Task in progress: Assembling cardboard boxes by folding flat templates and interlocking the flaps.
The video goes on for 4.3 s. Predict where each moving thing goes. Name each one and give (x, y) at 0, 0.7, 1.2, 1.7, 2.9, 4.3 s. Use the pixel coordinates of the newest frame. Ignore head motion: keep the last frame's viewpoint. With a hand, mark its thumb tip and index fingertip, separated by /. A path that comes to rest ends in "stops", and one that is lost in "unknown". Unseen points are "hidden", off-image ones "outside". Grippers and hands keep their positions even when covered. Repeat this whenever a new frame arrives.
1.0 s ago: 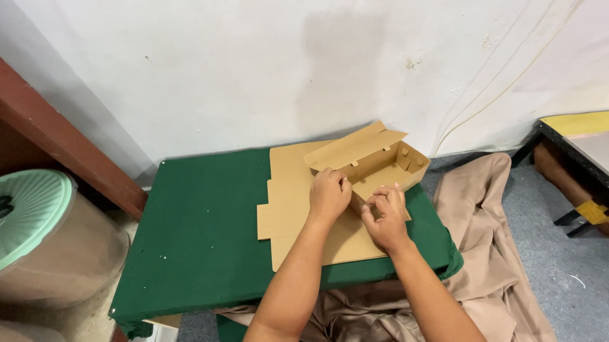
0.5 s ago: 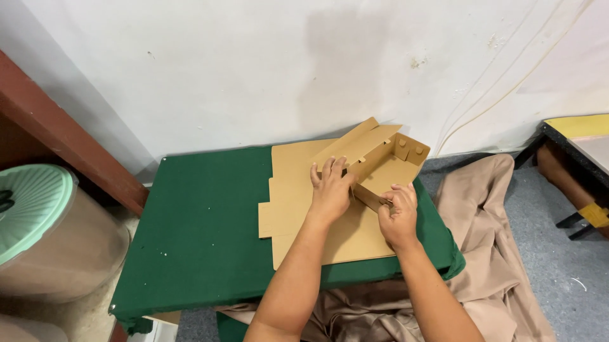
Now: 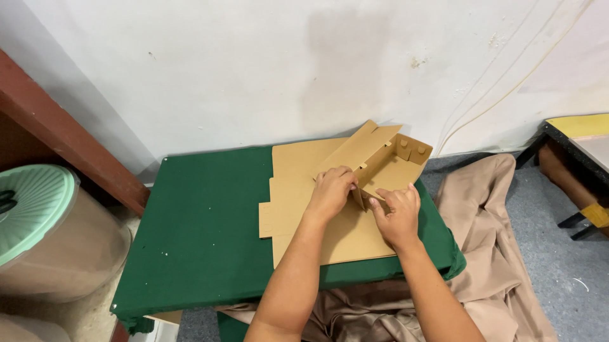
partly folded brown cardboard box: (381, 165) (379, 167) (378, 168) (380, 168) (382, 171) (355, 167)
left hand: (355, 186)/(355, 187) (341, 175)/(340, 176) (348, 179)/(345, 176) (367, 190)/(368, 193) (369, 196)/(372, 196) (370, 195)/(372, 194)
right hand: (370, 200)/(377, 192) (379, 203)/(381, 203) (377, 205)/(379, 204) (375, 203)/(376, 199) (376, 198)/(376, 206) (375, 204)/(373, 208)

